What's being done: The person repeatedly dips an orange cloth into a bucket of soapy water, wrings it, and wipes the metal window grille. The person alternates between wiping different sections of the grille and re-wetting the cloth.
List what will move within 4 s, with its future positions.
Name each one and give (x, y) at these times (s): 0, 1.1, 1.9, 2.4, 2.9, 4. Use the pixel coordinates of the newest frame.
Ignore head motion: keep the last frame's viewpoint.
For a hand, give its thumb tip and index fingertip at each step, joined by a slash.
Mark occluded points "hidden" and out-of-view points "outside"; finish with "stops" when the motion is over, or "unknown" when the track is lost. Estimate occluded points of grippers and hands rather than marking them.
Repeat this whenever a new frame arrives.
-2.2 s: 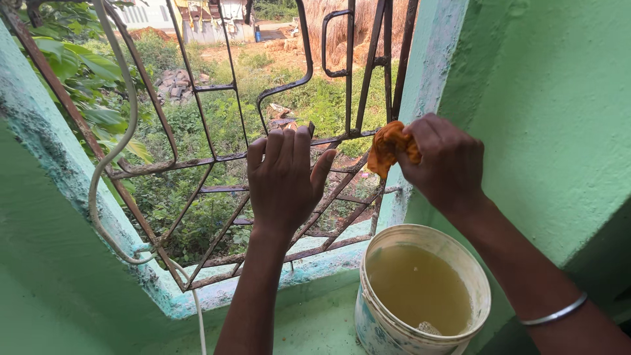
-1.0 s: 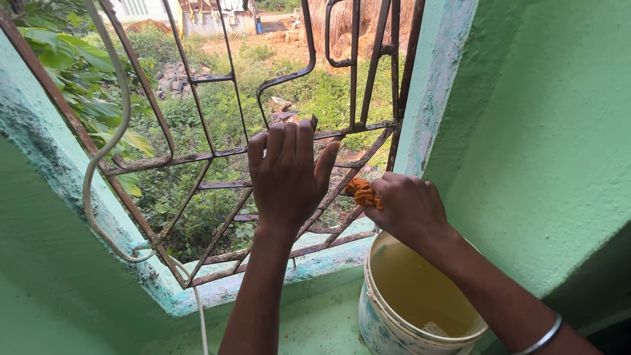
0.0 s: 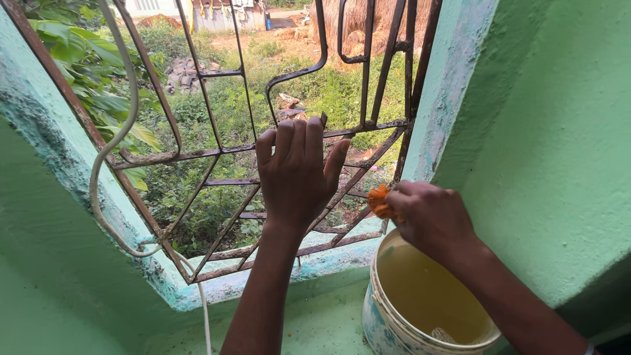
orange cloth: (382, 201) (360, 226) (357, 226) (358, 226) (357, 225) (366, 232)
left hand: (348, 140)/(317, 125) (360, 235)/(346, 211) (356, 233)/(351, 219) (355, 232)/(352, 226) (354, 226)/(352, 213) (368, 247)/(367, 233)
right hand: (393, 211)/(397, 209) (411, 185)/(386, 145) (360, 134)/(385, 90) (364, 135)/(391, 96) (368, 128)/(390, 98) (371, 127)/(393, 102)

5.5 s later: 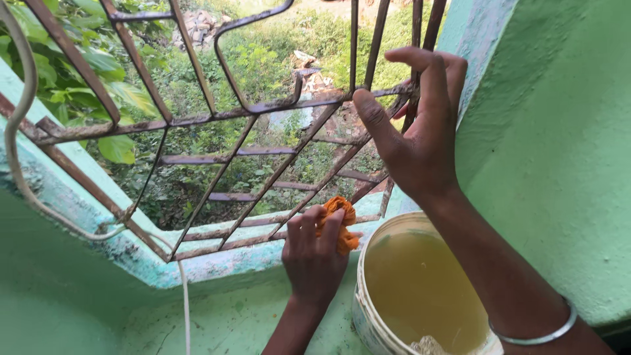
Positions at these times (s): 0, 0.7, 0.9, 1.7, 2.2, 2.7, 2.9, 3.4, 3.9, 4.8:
orange cloth: (340, 223) (342, 228) (313, 229) (280, 235) (266, 228) (260, 234) (269, 226) (290, 197) (310, 197) (334, 155)
left hand: (343, 228)/(339, 212) (339, 232)/(333, 211) (319, 230)/(311, 213) (279, 241)/(268, 225) (266, 234)/(259, 221) (268, 234)/(256, 216) (272, 234)/(264, 217) (295, 207)/(287, 186) (309, 202)/(304, 181) (335, 166)/(335, 144)
right hand: (360, 99)/(392, 67) (361, 98)/(388, 71) (363, 96)/(389, 72) (370, 100)/(420, 65) (373, 102)/(425, 62) (372, 99)/(430, 55) (374, 99)/(429, 57) (371, 103)/(423, 59) (370, 102)/(422, 60) (388, 95)/(444, 43)

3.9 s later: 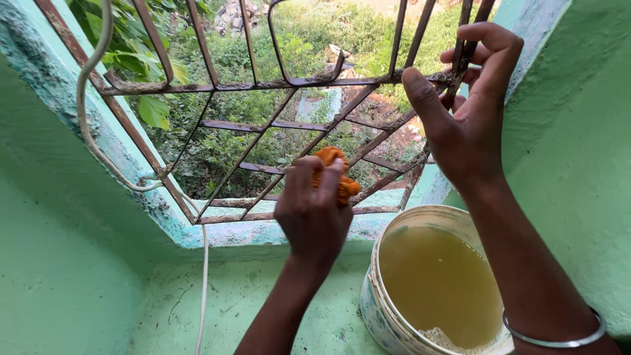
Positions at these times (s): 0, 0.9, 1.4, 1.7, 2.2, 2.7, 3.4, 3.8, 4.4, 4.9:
orange cloth: (336, 175) (367, 132) (403, 144) (383, 138) (385, 140) (324, 131) (462, 243) (465, 298) (460, 288) (456, 279)
left hand: (334, 179)/(332, 157) (366, 144)/(370, 120) (391, 149)/(397, 130) (374, 149)/(373, 119) (388, 154)/(379, 126) (320, 136)/(319, 112) (477, 263)/(452, 224) (437, 318)/(463, 280) (433, 309)/(438, 289) (462, 239)/(457, 232)
right hand: (408, 83)/(467, 44) (428, 76)/(491, 28) (439, 66)/(487, 26) (439, 70)/(487, 30) (437, 68)/(490, 19) (432, 75)/(491, 23) (428, 67)/(480, 11) (434, 225)/(433, 220) (443, 244)/(429, 222) (473, 232)/(438, 200)

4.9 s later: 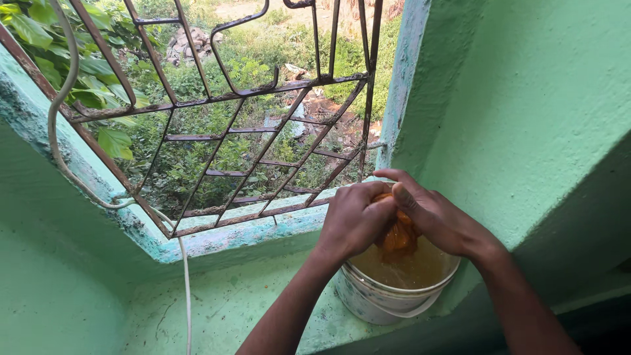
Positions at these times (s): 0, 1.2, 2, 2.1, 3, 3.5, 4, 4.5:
orange cloth: (396, 233) (401, 196) (399, 207) (399, 205) (394, 222) (395, 198) (392, 205) (401, 216)
left hand: (394, 198)/(395, 197) (379, 216)/(383, 165) (389, 216)/(378, 195) (393, 219)/(377, 198) (386, 237)/(392, 199) (381, 202)/(380, 175) (377, 215)/(383, 177) (385, 242)/(393, 172)
right hand: (397, 189)/(377, 174) (402, 188)/(402, 170) (385, 245)/(376, 182) (395, 241)/(381, 189) (405, 234)/(391, 217) (381, 234)/(383, 178) (389, 221)/(385, 186) (403, 231)/(391, 196)

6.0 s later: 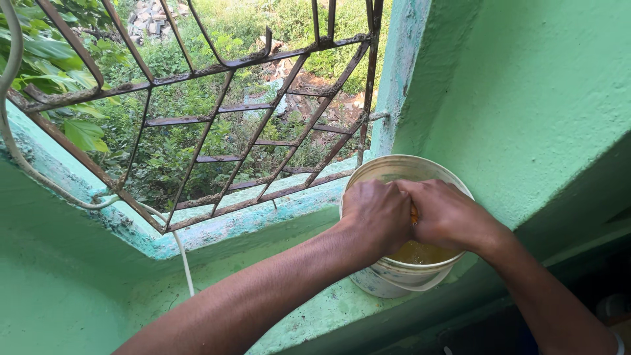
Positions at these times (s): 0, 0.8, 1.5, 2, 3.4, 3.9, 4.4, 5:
orange cloth: (413, 213) (405, 195) (397, 184) (399, 190) (382, 181) (368, 70) (344, 12) outside
left hand: (401, 231)/(386, 216) (379, 210)/(386, 181) (379, 208)/(388, 161) (372, 223)/(387, 172) (232, 1)/outside outside outside outside
right hand: (399, 225)/(389, 196) (394, 208)/(407, 200) (405, 200)/(400, 170) (376, 213)/(386, 181) (380, 155)/(396, 170) (390, 72)/(378, 53) unknown

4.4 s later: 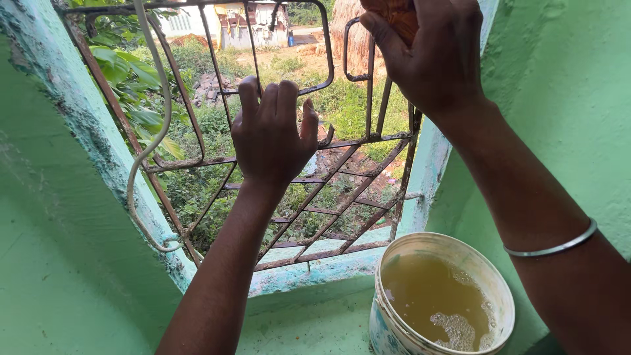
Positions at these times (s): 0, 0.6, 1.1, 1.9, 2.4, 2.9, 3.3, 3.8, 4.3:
orange cloth: (393, 126) (370, 73) outside (397, 7) (380, 93) (384, 59) (382, 103) (381, 11) (391, 9)
left hand: (307, 103)/(291, 97) (300, 108)/(292, 97) (295, 110)/(289, 99) (293, 114)/(288, 98) (291, 112)/(288, 98) (286, 111)/(285, 95) (297, 108)/(292, 90) (293, 104)/(286, 99) (294, 100)/(286, 99)

